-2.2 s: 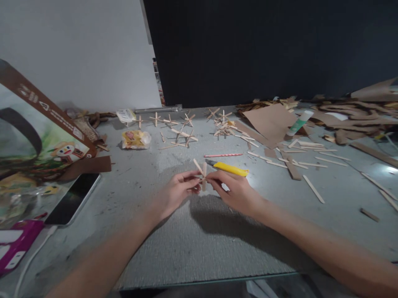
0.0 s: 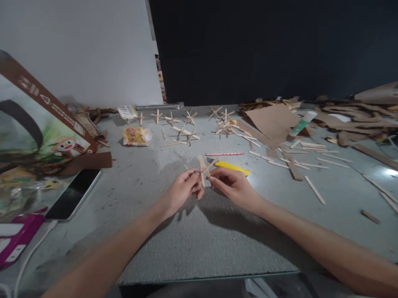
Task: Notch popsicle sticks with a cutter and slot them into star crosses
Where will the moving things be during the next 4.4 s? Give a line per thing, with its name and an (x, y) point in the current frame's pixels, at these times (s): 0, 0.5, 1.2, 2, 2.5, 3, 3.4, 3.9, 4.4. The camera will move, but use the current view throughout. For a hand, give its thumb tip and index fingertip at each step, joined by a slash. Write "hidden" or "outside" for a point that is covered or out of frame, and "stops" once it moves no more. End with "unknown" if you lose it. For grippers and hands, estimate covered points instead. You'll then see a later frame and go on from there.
notched popsicle stick: (208, 167) (208, 168) (214, 171) (209, 174) (204, 171) (206, 172) (207, 173) (206, 176) (206, 173)
left hand: (205, 171)/(199, 182) (204, 172)/(201, 182) (211, 175)/(211, 189) (200, 168)/(198, 178) (208, 175)/(204, 170) (210, 177)/(207, 171) (209, 176)/(209, 172) (211, 180)/(212, 176) (208, 178)/(208, 173)
right hand: (209, 178)/(209, 184) (213, 175)/(208, 179) (214, 174)/(211, 181) (212, 178)/(209, 177) (210, 176)/(208, 180) (209, 175)/(207, 181) (218, 173)/(207, 171) (217, 192)/(210, 182) (217, 187)/(210, 174)

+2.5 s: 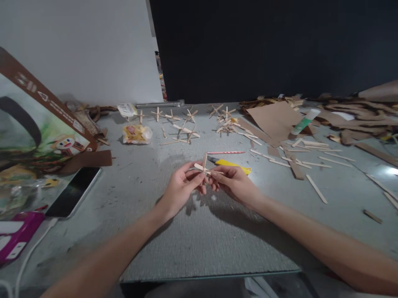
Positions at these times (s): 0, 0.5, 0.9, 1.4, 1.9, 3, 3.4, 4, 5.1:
notched popsicle stick: (205, 170) (206, 171) (207, 172) (207, 175) (206, 171) (207, 170) (210, 174) (211, 176) (204, 173)
popsicle stick cross: (205, 166) (205, 167) (207, 168) (208, 172) (206, 167) (208, 167) (205, 168) (207, 169) (213, 173)
left hand: (208, 174)/(204, 168) (210, 176)/(208, 170) (209, 175)/(209, 171) (211, 179)/(213, 175) (208, 176)/(209, 171) (210, 176)/(209, 172) (208, 177)/(208, 171) (207, 175)/(201, 163) (207, 179)/(205, 173)
right hand: (210, 174)/(208, 179) (209, 174)/(207, 179) (218, 172)/(207, 170) (217, 191)/(211, 181) (218, 185)/(211, 173) (215, 181)/(210, 184) (215, 181)/(212, 179) (218, 176)/(214, 175) (219, 180)/(212, 182)

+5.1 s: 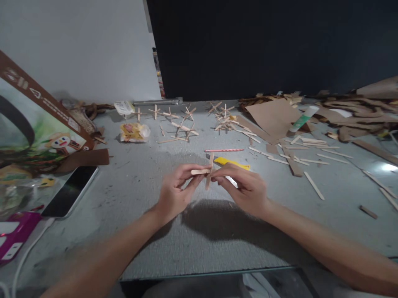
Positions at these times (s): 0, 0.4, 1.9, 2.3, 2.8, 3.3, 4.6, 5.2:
notched popsicle stick: (201, 171) (213, 174) (212, 177) (214, 179) (215, 158) (210, 157) (197, 154) (199, 155)
popsicle stick cross: (210, 171) (208, 168) (206, 170) (206, 171) (186, 173) (185, 160) stops
left hand: (204, 177)/(203, 171) (207, 178)/(201, 157) (213, 176)/(210, 179) (211, 174)/(207, 179) (188, 166)/(185, 171) (212, 163)/(215, 166) (198, 161)/(201, 167) (195, 163)/(200, 169)
right hand: (217, 178)/(210, 180) (220, 169)/(219, 175) (214, 170)/(216, 176) (213, 171)/(219, 178) (223, 156)/(225, 161) (217, 161)/(217, 167) (220, 167)/(209, 158) (218, 168)/(210, 158)

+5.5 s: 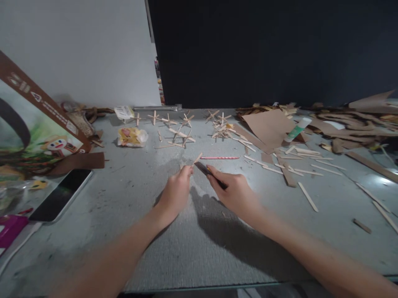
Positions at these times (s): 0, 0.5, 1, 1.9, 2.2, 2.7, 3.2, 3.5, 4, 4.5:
yellow utility cutter: (215, 178) (215, 181) (215, 181) (214, 184) (220, 173) (222, 169) (217, 173) (217, 174) (216, 176) (215, 179)
notched popsicle stick: (195, 162) (194, 163) (194, 162) (190, 162) (201, 170) (195, 164) stops
left hand: (186, 174)/(194, 175) (187, 175)/(194, 175) (185, 179)/(194, 176) (190, 166)/(195, 172) (200, 175)/(205, 177) (194, 171)/(200, 172) (189, 168)/(194, 172) (190, 169)/(194, 173) (183, 177)/(194, 173) (184, 179)/(195, 174)
right hand: (210, 178)/(203, 169) (208, 179)/(201, 177) (206, 178)/(202, 185) (206, 172)/(204, 182) (203, 177)/(209, 178) (213, 171)/(218, 179) (213, 175)/(207, 174) (213, 176)/(206, 175) (213, 178)/(207, 183) (209, 179)/(214, 189)

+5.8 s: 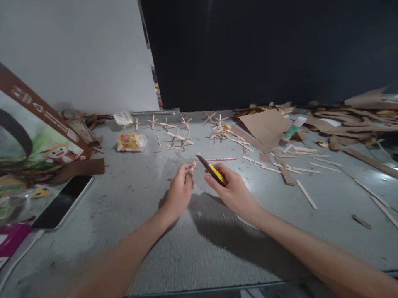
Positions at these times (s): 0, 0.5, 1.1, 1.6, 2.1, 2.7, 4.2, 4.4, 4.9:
yellow utility cutter: (216, 174) (218, 174) (222, 170) (214, 176) (213, 176) (212, 179) (210, 182) (212, 179) (214, 178)
notched popsicle stick: hidden (200, 179) (202, 169) (191, 161) (192, 161) (192, 163) (191, 158) (188, 158) (193, 163)
right hand: (206, 176)/(206, 176) (206, 176)/(207, 178) (214, 170)/(214, 168) (210, 178)/(201, 169) (210, 177)/(203, 170) (205, 177)/(208, 189) (206, 175)/(196, 177) (210, 173)/(199, 169) (210, 177)/(203, 170)

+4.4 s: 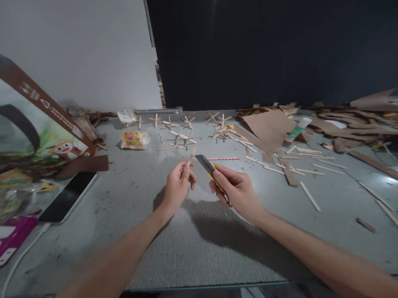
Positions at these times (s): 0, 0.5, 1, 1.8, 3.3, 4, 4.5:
notched popsicle stick: (192, 156) (196, 162) (194, 162) (201, 184) (198, 162) stops
left hand: (192, 161)/(194, 167) (193, 166)/(196, 170) (188, 164)/(187, 170) (209, 178)/(207, 177) (197, 169)/(200, 178) (192, 179)/(197, 180) (190, 181)/(197, 179)
right hand: (214, 172)/(202, 167) (213, 176)/(206, 169) (214, 175)/(208, 169) (215, 185)/(213, 185) (218, 176)/(207, 163) (212, 181)/(204, 169) (211, 181)/(201, 171)

